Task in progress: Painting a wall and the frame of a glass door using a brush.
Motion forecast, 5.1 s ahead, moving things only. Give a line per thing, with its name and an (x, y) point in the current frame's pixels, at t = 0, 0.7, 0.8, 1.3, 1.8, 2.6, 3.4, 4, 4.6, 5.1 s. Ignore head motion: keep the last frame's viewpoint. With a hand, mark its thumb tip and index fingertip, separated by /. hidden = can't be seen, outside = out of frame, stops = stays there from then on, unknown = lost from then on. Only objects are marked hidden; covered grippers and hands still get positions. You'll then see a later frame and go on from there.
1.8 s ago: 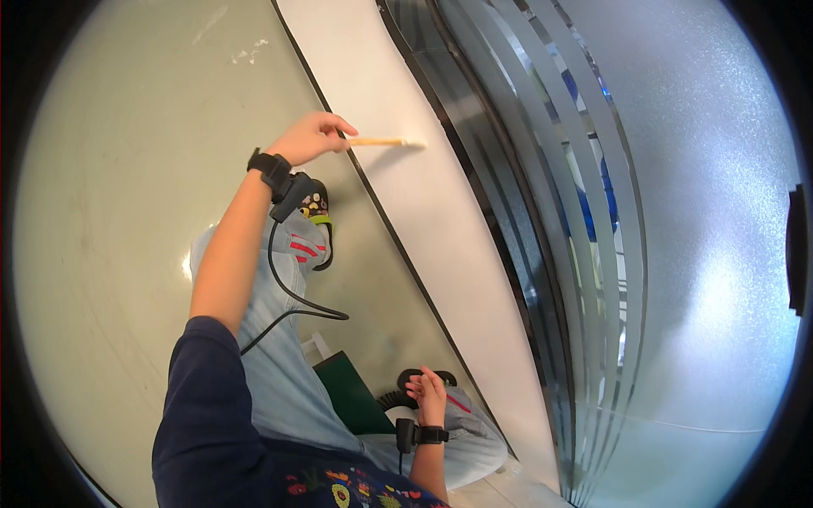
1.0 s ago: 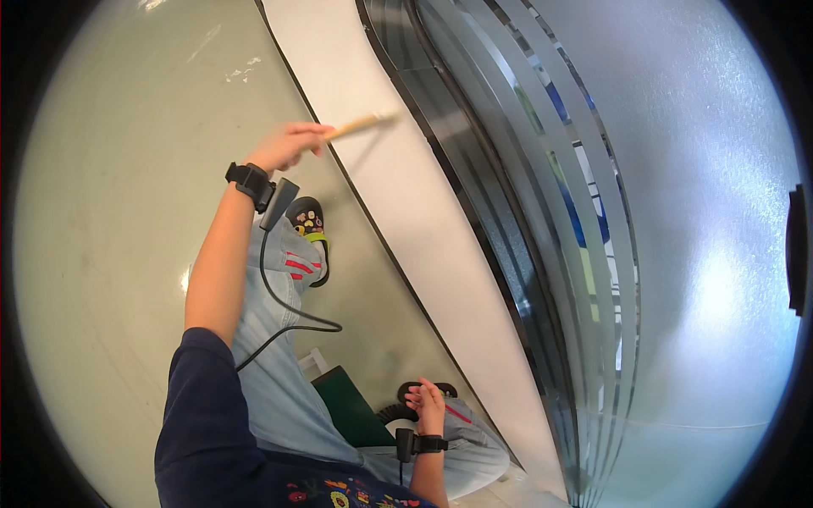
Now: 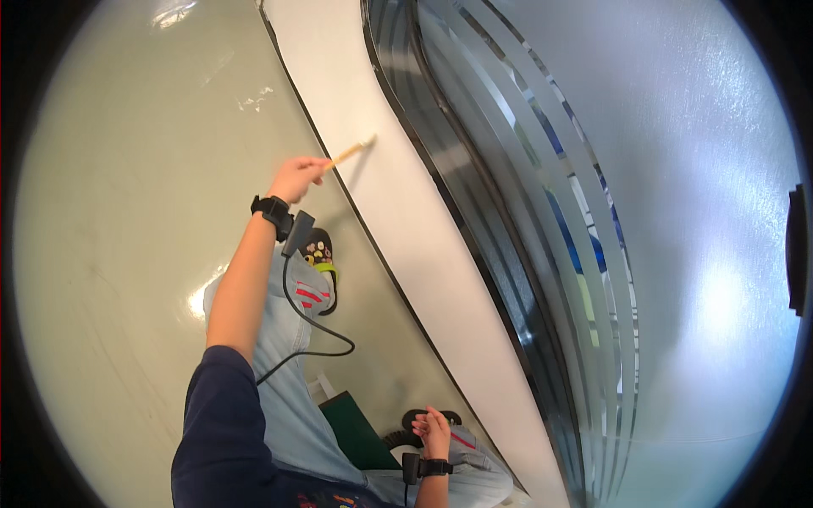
wooden-handled paintbrush: (344, 155) (355, 165) (333, 145) (390, 220) (337, 150) (410, 237) (401, 231) (363, 168) (362, 175) (371, 208)
left hand: (320, 166)/(328, 161) (329, 172)/(338, 168) (318, 160)/(325, 154) (359, 214)/(368, 212) (319, 160)/(324, 156) (396, 252)/(396, 245) (375, 230)/(383, 224) (337, 173)/(344, 170) (341, 183)/(348, 179) (350, 206)/(358, 207)

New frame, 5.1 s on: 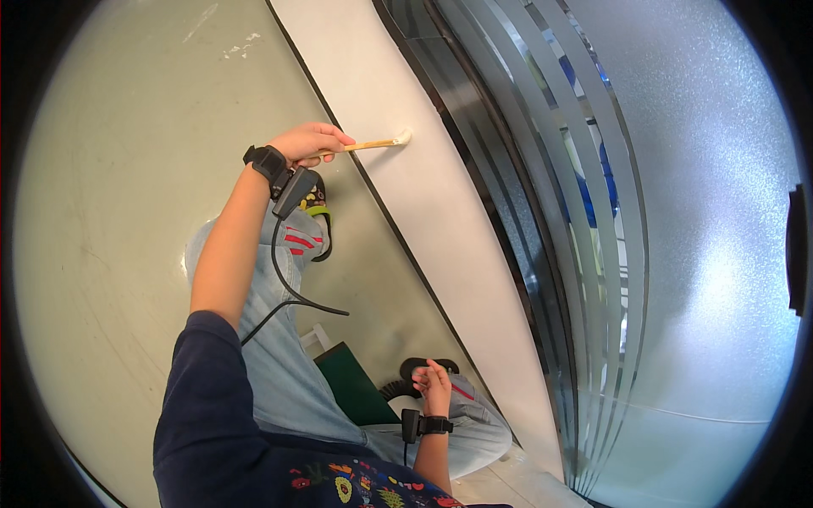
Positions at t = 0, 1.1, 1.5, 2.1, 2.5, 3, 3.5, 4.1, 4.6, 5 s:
wooden-handled paintbrush: (365, 145) (359, 137) (353, 134) (365, 167) (351, 142) (349, 113) (338, 104) (365, 154) (345, 110) (368, 140)
left hand: (341, 144)/(350, 144) (337, 140)/(340, 141) (329, 137)/(336, 135) (339, 156)/(347, 156) (329, 141)/(337, 141) (326, 114)/(334, 115) (316, 109)/(325, 107) (342, 149)/(348, 150) (320, 113)/(329, 109) (336, 150)/(351, 139)

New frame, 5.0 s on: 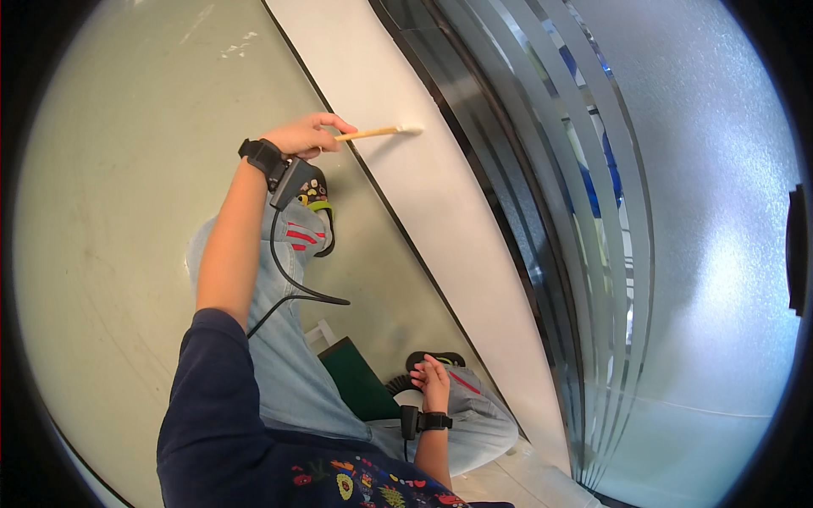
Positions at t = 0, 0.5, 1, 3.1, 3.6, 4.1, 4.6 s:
wooden-handled paintbrush: (368, 133) (339, 85) (373, 122) (498, 367) (463, 314) (506, 372) (489, 354)
left hand: (336, 144)/(352, 132) (320, 102)/(327, 89) (345, 139)/(358, 126) (457, 215)/(454, 206) (436, 170)/(434, 161) (457, 179)/(459, 173) (451, 176)/(455, 171)
right hand: (428, 361)/(426, 354) (427, 361)/(424, 354) (424, 358)/(421, 352) (486, 373)/(494, 366) (448, 331)/(462, 321) (494, 377)/(503, 370) (478, 354)/(489, 349)

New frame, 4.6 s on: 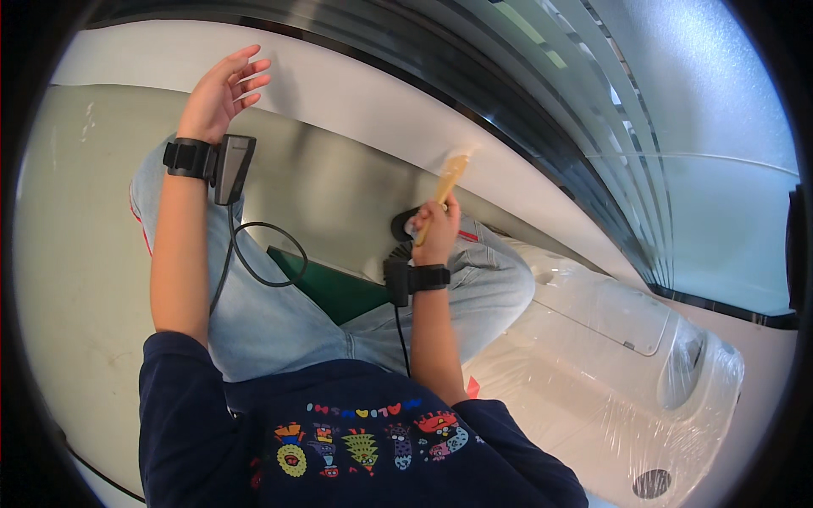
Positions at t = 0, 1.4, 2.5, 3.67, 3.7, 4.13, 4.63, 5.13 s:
wooden-handled paintbrush: (445, 190) (411, 173) (420, 182) (683, 202) (675, 199) (677, 190) (654, 189) (659, 187)
left hand: (242, 53)/(257, 44) (235, 54)/(252, 46) (241, 59)/(255, 51) (233, 68)/(245, 55) stops
right hand: (430, 196)/(443, 185) (408, 197)/(418, 181) (417, 208)/(425, 189) (671, 221)/(678, 210) (663, 219)/(672, 208) (674, 219)/(682, 201) (657, 222)/(665, 203) (663, 223)/(671, 203)

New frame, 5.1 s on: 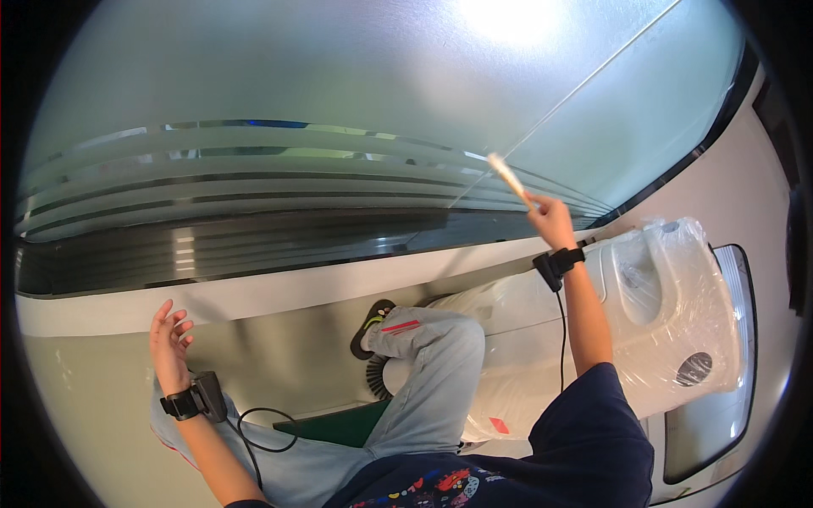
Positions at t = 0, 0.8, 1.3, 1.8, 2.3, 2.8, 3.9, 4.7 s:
wooden-handled paintbrush: (513, 183) (545, 140) (529, 149) (501, 172) (422, 211) (273, 299) hidden hidden
left hand: (167, 315)/(169, 298) (167, 318)/(169, 301) (168, 317)/(170, 301) (169, 319)/(172, 301) (174, 316)/(178, 303) (286, 342)/(287, 335) unknown
right hand: (535, 205)/(532, 185) (557, 174)/(556, 151) (545, 181)/(543, 159) (525, 200)/(522, 178) (451, 244)/(444, 223) (291, 330)/(283, 325) (396, 271)/(391, 270) (440, 283)/(434, 282)

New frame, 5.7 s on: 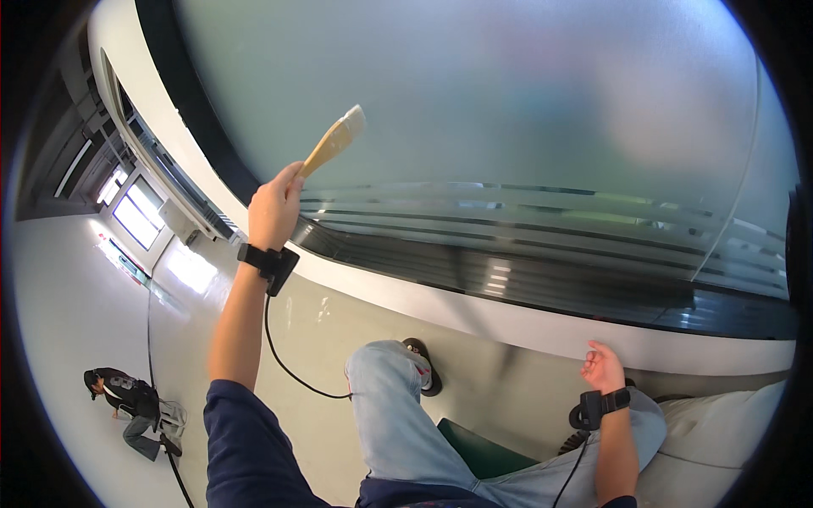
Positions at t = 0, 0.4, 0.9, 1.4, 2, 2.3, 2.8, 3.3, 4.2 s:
wooden-handled paintbrush: (325, 151) (377, 187) (323, 189) (354, 178) (332, 185) (326, 191) (356, 179) (358, 175) (368, 180)
left hand: (300, 180)/(301, 167) (343, 204)/(346, 194) (300, 204)/(300, 202) (322, 199)/(323, 194) (307, 205)/(306, 202) (306, 209)/(303, 209) (326, 206)/(323, 201) (328, 204)/(325, 197) (342, 207)/(339, 199)
right hand: (594, 341)/(589, 342) (617, 349)/(611, 348) stops

